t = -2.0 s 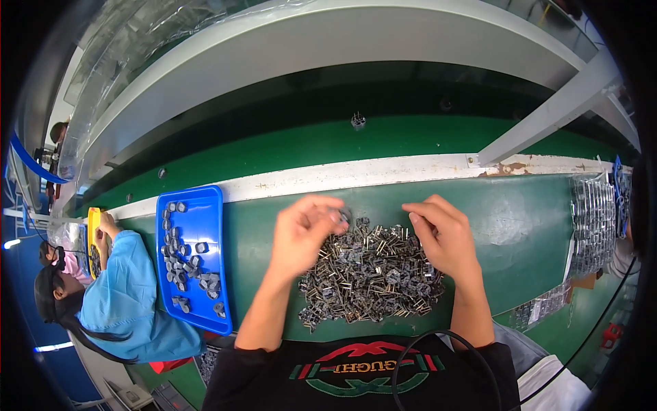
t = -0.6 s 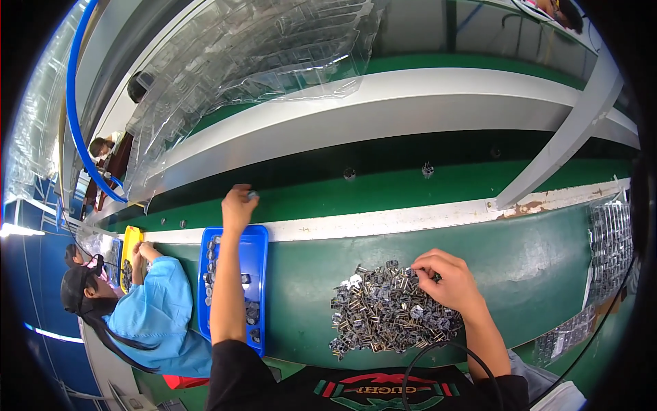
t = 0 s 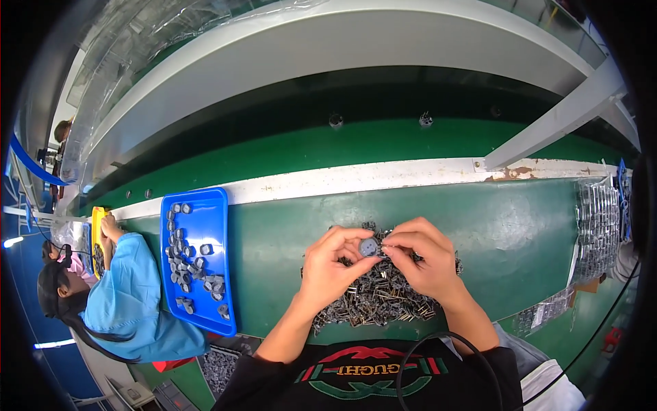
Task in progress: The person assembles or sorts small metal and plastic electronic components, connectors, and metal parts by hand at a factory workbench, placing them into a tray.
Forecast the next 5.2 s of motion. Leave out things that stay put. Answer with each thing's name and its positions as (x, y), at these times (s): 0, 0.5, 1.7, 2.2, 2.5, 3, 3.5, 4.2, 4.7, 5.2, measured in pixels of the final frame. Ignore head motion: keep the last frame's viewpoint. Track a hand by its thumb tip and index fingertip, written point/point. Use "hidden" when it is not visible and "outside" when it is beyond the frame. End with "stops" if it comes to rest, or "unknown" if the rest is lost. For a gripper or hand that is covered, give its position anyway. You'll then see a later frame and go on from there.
gray round plastic housing: (369, 248) (372, 264) (295, 127) stops
gray round plastic housing: (205, 249) (205, 249) hidden (203, 247) (304, 246) (376, 262) (377, 259) (302, 140) (302, 126) (302, 126)
gray round plastic housing: (148, 193) (148, 193) (148, 193) (148, 193) (148, 193) (148, 193) (148, 193) (148, 193) (200, 185) (256, 178)
metal-pronged plug insert: hidden hidden hidden (427, 224) (393, 243) (387, 244) (380, 251) hidden hidden hidden
left hand: (373, 258)/(369, 229) (381, 273)/(383, 242) (214, 186)/(212, 182) (220, 246)/(212, 235) (323, 251)/(317, 222) (384, 266)/(379, 236) (384, 263)/(375, 236) (299, 137)/(296, 131) (218, 157)/(209, 149) (269, 185)/(268, 163)
right hand: (387, 248)/(388, 237) (381, 258)/(383, 251) (412, 234)/(411, 229) (429, 227)/(430, 217) (406, 244)/(412, 230) (389, 255)/(389, 247) (384, 253)/(385, 242) (394, 228)/(394, 217) (403, 222)/(402, 216) (410, 223)/(411, 217)

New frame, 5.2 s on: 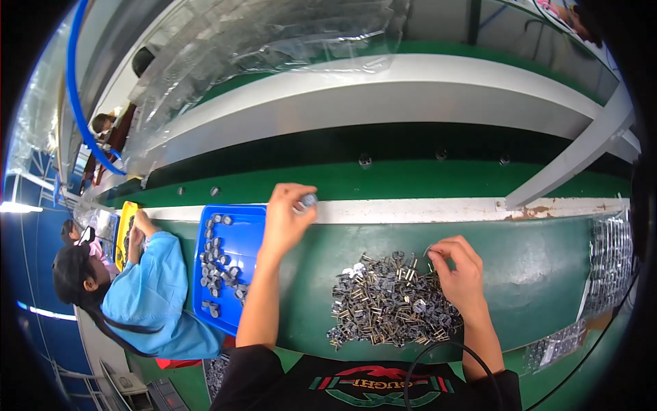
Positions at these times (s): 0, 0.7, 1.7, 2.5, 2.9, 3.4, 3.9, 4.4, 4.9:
gray round plastic housing: (308, 200) (407, 270) (354, 181) (403, 166) stops
gray round plastic housing: (214, 191) (214, 191) (214, 191) (268, 180) (401, 255) (409, 270) (406, 264) (336, 164) (339, 163)
metal-pronged plug insert: (428, 252) (407, 275) hidden hidden hidden hidden hidden hidden hidden
left hand: (311, 209)/(312, 189) (403, 289)/(407, 264) (341, 175)/(341, 168) (272, 187)/(268, 177) (400, 268)/(403, 246) (412, 284)/(415, 257) (403, 275)/(410, 254) (329, 159)/(327, 152) (241, 209)/(234, 204)
right hand: (434, 253)/(435, 248) (414, 277)/(413, 267) (432, 260)/(419, 248) (436, 263)/(423, 247) (432, 264)/(418, 250) (418, 270)/(419, 264) (419, 269)/(413, 260) (420, 264)/(410, 248) (416, 270)/(410, 261)

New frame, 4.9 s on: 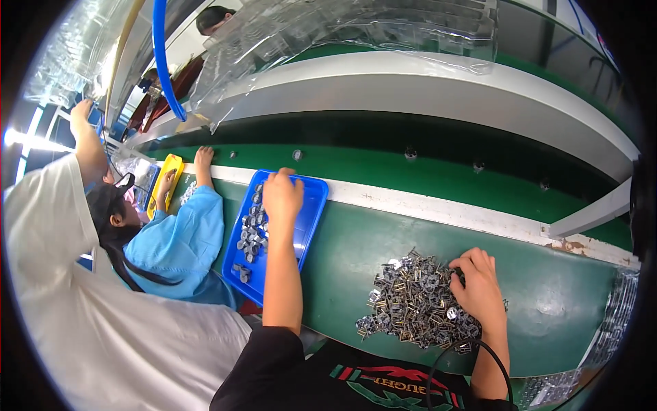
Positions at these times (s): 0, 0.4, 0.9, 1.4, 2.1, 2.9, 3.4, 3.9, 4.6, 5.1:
gray round plastic housing: hidden hidden (431, 241) (440, 259) (450, 264) (462, 275) (465, 276) (459, 232) (535, 179) (535, 179)
gray round plastic housing: (298, 155) (298, 155) (298, 155) (298, 155) (298, 155) (298, 155) (298, 155) (298, 155) (401, 167) (426, 181)
metal-pronged plug insert: hidden hidden hidden hidden (454, 275) (456, 276) (445, 287) hidden hidden hidden
left hand: (297, 180)/(290, 174) (289, 190)/(281, 184) (405, 262)/(408, 236) (422, 277)/(431, 253) (427, 285)/(435, 261) (432, 297)/(444, 271) (436, 299)/(451, 274) (429, 234)/(436, 222) (391, 172)/(394, 160) (417, 190)/(421, 167)
right hand: (457, 276)/(455, 265) (468, 277)/(471, 274) (449, 276)/(454, 267) (452, 276)/(454, 262) (463, 278)/(458, 265) (454, 287)/(460, 281) (450, 288)/(455, 284) (486, 268)/(481, 254) (444, 265)/(442, 258) (459, 263)/(463, 260)

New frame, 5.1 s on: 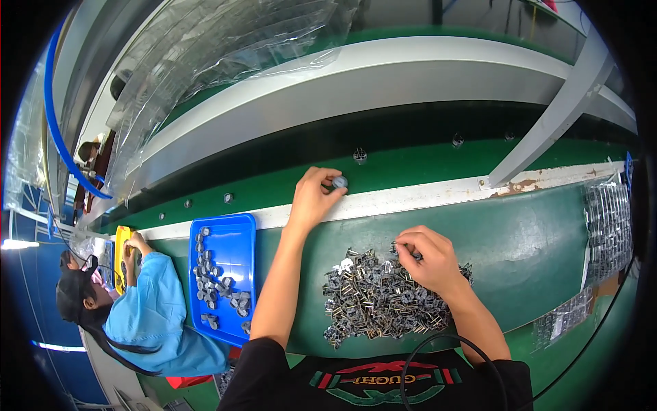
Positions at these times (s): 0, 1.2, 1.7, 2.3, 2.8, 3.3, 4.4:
gray round plastic housing: (340, 182) (397, 248) (380, 224) (464, 141) stops
gray round plastic housing: hidden hidden hidden hidden (326, 204) (384, 255) (357, 197)
metal-pronged plug insert: (395, 248) (393, 261) hidden hidden hidden hidden hidden
left hand: (340, 191)/(337, 169) (397, 275)/(392, 249) (367, 227)/(369, 214) (297, 168)/(288, 157) (333, 212)/(328, 196) (395, 270)/(382, 250) (353, 198)/(352, 189)
right hand: (399, 248)/(401, 244) (400, 259)/(402, 254) (428, 242)/(420, 233) (427, 263)/(428, 257) (410, 263)/(414, 256) (402, 262)/(404, 254) (453, 228)/(442, 219)

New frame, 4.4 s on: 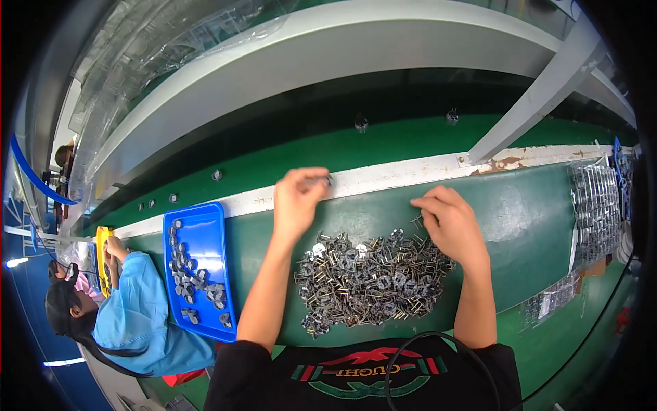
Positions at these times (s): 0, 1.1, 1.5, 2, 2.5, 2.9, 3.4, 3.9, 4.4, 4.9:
gray round plastic housing: (325, 182) (446, 117) stops
gray round plastic housing: (217, 175) (307, 209) (351, 247) (354, 248) (356, 244) (360, 242) (356, 241) (346, 239) (339, 245) (342, 246)
metal-pronged plug insert: hidden (382, 241) (365, 249) hidden hidden hidden hidden hidden hidden hidden
left hand: (324, 182)/(324, 174) (323, 218)/(320, 198) (363, 260)/(361, 227) (361, 260)/(365, 234) (360, 256)/(362, 231) (366, 257)/(364, 230) (368, 254)/(364, 230) (368, 261)/(363, 236) stops
right hand: (429, 211)/(417, 202) (391, 236)/(385, 234) (371, 252)/(372, 243) (372, 251)/(372, 248) (370, 248)/(370, 241) (369, 243)/(372, 237) (372, 242)/(373, 237) (374, 250)/(375, 244) stops

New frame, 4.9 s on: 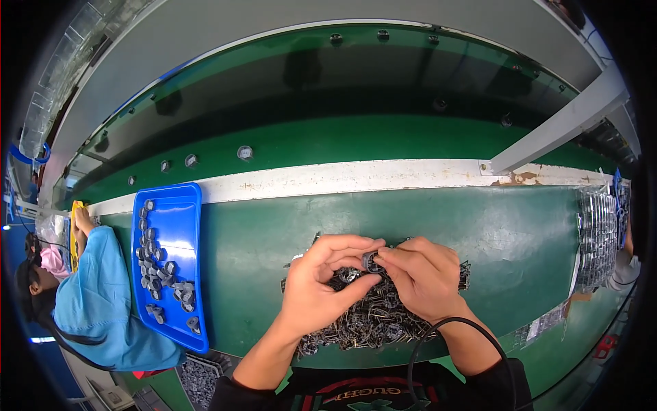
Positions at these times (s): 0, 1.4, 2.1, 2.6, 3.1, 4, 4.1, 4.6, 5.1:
gray round plastic housing: (372, 261) (446, 98) stops
gray round plastic housing: (244, 153) (300, 159) (362, 266) (350, 257) (308, 108) (347, 100) stops
gray round plastic housing: (191, 160) (191, 160) (191, 160) (191, 160) (243, 186) (360, 239) (367, 253) (360, 265) (298, 153)
metal-pronged plug insert: hidden (396, 232) (375, 263) hidden hidden hidden hidden hidden hidden
metal-pronged plug insert: hidden hidden hidden hidden hidden (392, 249) (381, 251) (374, 266) hidden
left hand: (375, 278)/(369, 243) (308, 168)/(303, 144) (380, 276)/(376, 230) (360, 262)/(360, 223) (305, 105)/(304, 97) (348, 248)/(360, 219) (361, 271)/(373, 237) (370, 285)/(377, 248) (295, 158)/(298, 144)
right hand: (382, 261)/(384, 254) (403, 236)/(400, 226) (381, 262)/(381, 256) (385, 255)/(377, 241) (373, 261)/(377, 259) (395, 253)/(394, 235) (388, 257)/(387, 248) (378, 264)/(378, 257) (405, 238)/(401, 230)

